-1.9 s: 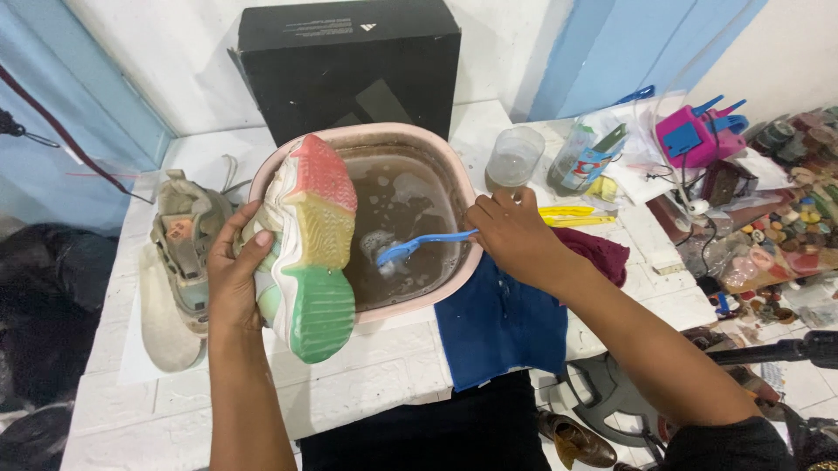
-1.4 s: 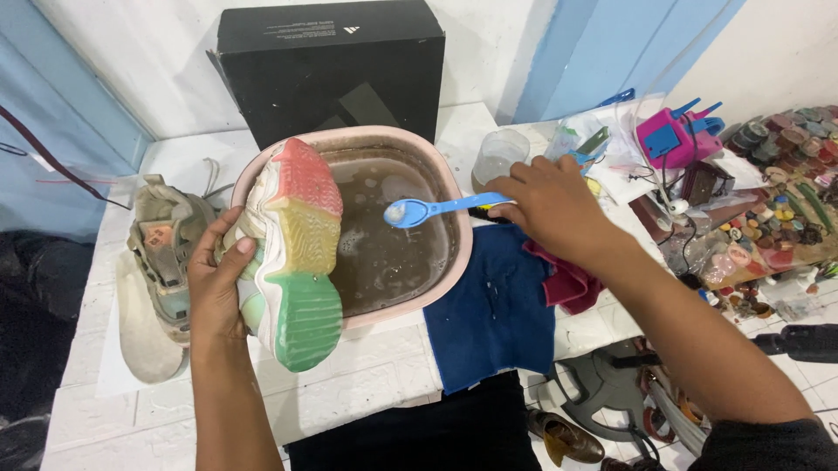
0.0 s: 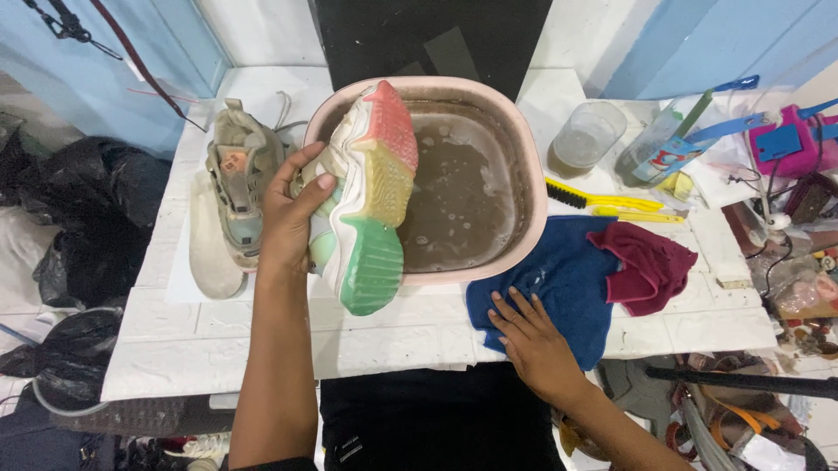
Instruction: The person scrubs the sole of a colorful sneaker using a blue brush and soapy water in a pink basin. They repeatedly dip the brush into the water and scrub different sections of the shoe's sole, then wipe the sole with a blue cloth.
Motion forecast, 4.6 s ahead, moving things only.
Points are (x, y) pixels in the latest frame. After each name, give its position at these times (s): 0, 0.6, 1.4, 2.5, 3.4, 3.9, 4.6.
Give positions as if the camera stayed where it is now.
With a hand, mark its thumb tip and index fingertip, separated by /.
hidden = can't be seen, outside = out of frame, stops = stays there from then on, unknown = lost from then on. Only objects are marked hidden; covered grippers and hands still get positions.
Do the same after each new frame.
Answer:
sneaker with red, yellow and green sole: (368, 192) (371, 193) (336, 203) (350, 169) (347, 162) (345, 164) (378, 189)
blue cloth: (550, 285) (438, 321) (433, 338) (433, 338) (443, 323) (414, 332) (422, 335)
pink basin: (429, 179) (429, 179) (438, 189) (446, 168) (439, 168) stops
left hand: (333, 178)/(321, 149) (340, 173)/(328, 146) (287, 210)/(270, 180) (301, 167)/(286, 142) (300, 161)/(285, 135) (298, 163)/(286, 143) (333, 180)/(317, 122)
right hand: (505, 341)/(489, 315) (368, 364)/(370, 329) (505, 260)/(532, 216) (507, 254)/(529, 194) (379, 359)/(380, 306) (437, 316)/(435, 281) (478, 303)/(474, 287)

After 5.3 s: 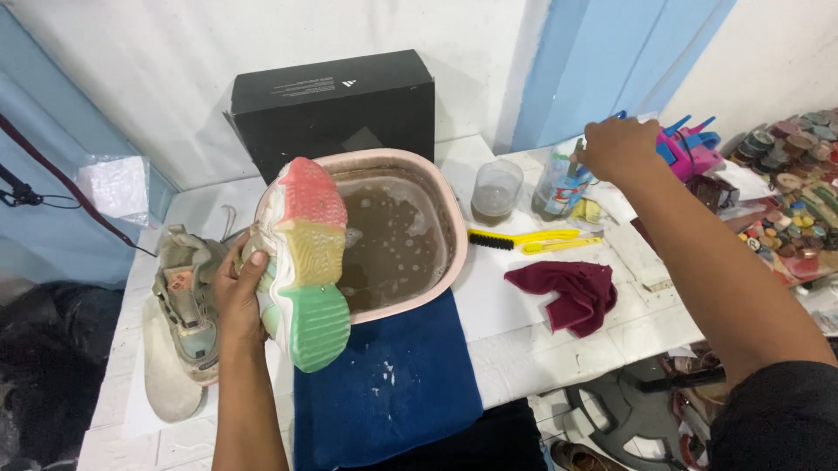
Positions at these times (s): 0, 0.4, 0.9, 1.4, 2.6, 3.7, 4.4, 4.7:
sneaker with red, yellow and green sole: (304, 259) (305, 262) (303, 263) (303, 258) (355, 260) (353, 260) (359, 256) (358, 255)
blue scrub brush: (584, 166) (586, 169) (600, 126) (613, 144) (427, 237) (419, 243) (405, 267) (412, 250)
left hand: (260, 252)/(253, 234) (263, 255)/(253, 232) (262, 256)/(252, 233) (263, 253)/(257, 231) (347, 224)/(348, 214) (353, 224)/(348, 217) stops
right hand: (579, 156)/(595, 143) (578, 170)/(599, 158) (636, 123)/(630, 124) (637, 136)/(665, 131) (453, 241)/(456, 234) (441, 241)/(446, 235) (424, 263)/(431, 257) (429, 247)/(437, 244)

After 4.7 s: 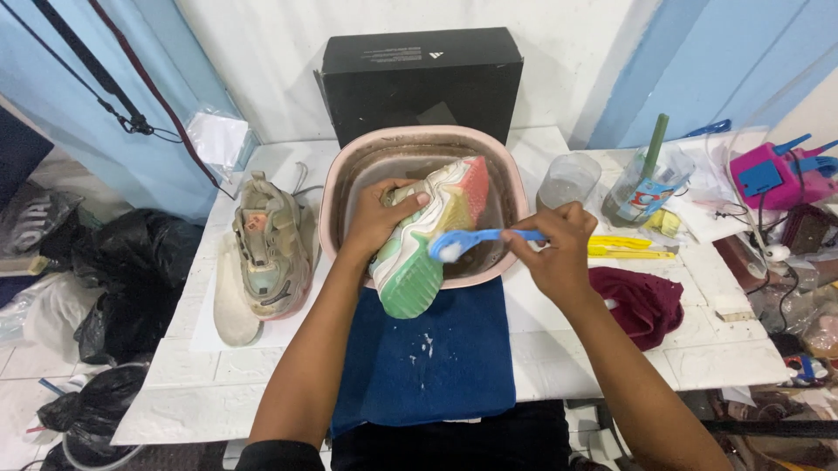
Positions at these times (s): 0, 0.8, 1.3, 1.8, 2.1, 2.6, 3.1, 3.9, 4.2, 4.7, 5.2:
sneaker with red, yellow and green sole: (429, 232) (447, 236) (443, 239) (458, 235) (462, 234) (454, 227) (450, 212) (452, 211) (449, 211) stops
blue scrub brush: (487, 235) (475, 269) (474, 266) (467, 266) (474, 253) (505, 247) (486, 238) (478, 262) (478, 260) (442, 279) (534, 200)
left hand: (432, 198)/(420, 189) (466, 198)/(459, 170) (487, 200)/(437, 183) (489, 194)/(459, 180) (486, 187)/(465, 181) (468, 181)/(457, 180) (448, 167)/(441, 172) (447, 164)/(442, 173) (443, 161)/(437, 169) (440, 160)/(432, 170) (423, 162)/(426, 170)
right hand: (503, 235)/(511, 233) (488, 266)/(497, 267) (487, 263)/(496, 266) (478, 264)/(491, 265) (488, 254)/(498, 254) (524, 247)/(536, 248) (506, 233)/(518, 231) (492, 260)/(508, 259) (490, 256)/(508, 253) (457, 272)/(476, 274) (549, 194)/(559, 198)

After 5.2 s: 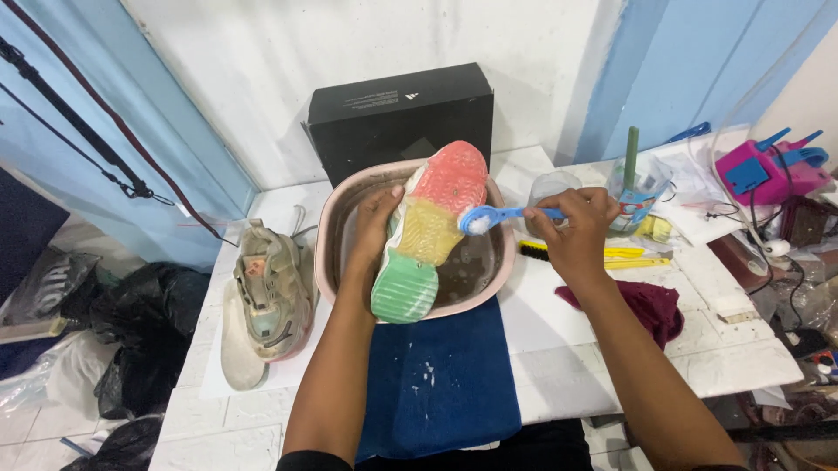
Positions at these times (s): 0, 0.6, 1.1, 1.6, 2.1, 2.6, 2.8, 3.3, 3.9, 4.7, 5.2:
sneaker with red, yellow and green sole: (427, 232) (420, 239) (425, 242) (388, 221) (369, 223) (371, 221) (371, 221) (376, 222) (373, 219) stops
blue scrub brush: (513, 213) (490, 202) (509, 161) (511, 198) (461, 232) (436, 248) (436, 258) (438, 234) (407, 265) (413, 241) (440, 252)
left hand: (402, 188)/(408, 196) (403, 195)/(409, 203) (407, 195)/(412, 204) (345, 173)/(363, 180) (328, 188)/(342, 191) (327, 187)/(344, 188) (327, 191)/(343, 190) (333, 184)/(348, 190) (332, 184)/(344, 201) (329, 189)/(339, 207) (326, 189)/(337, 207)
right hand: (527, 206)/(536, 209) (508, 195)/(520, 194) (529, 157)/(540, 160) (535, 193)/(546, 196) (485, 228)/(493, 225) (449, 243)/(461, 237) (447, 253)/(458, 245) (452, 231)/(463, 225) (419, 259)/(430, 255) (428, 233)/(438, 229) (455, 251)/(461, 242)

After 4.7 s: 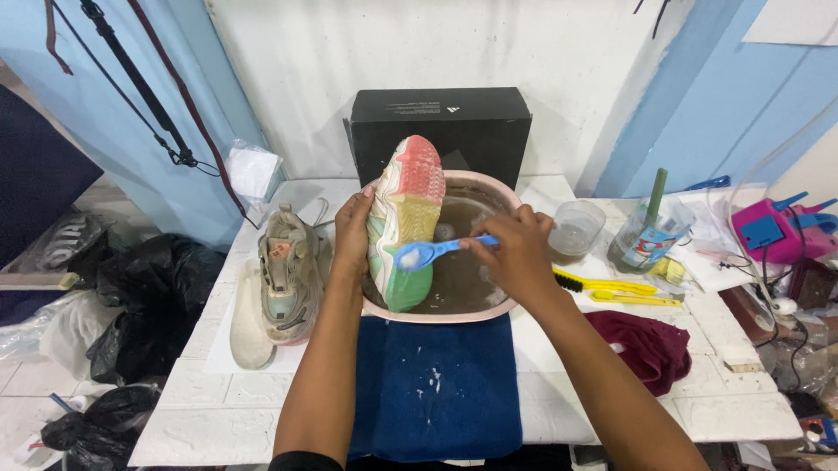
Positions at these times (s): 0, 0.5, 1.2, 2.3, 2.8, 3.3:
blue scrub brush: (448, 246) (469, 261) (454, 187) (461, 186) (490, 222) (480, 251)
right hand: (464, 241)/(474, 238) (484, 262)/(491, 254) (472, 183)/(481, 183) (476, 185)/(485, 181) (505, 220)/(512, 218) (484, 243)/(494, 242)

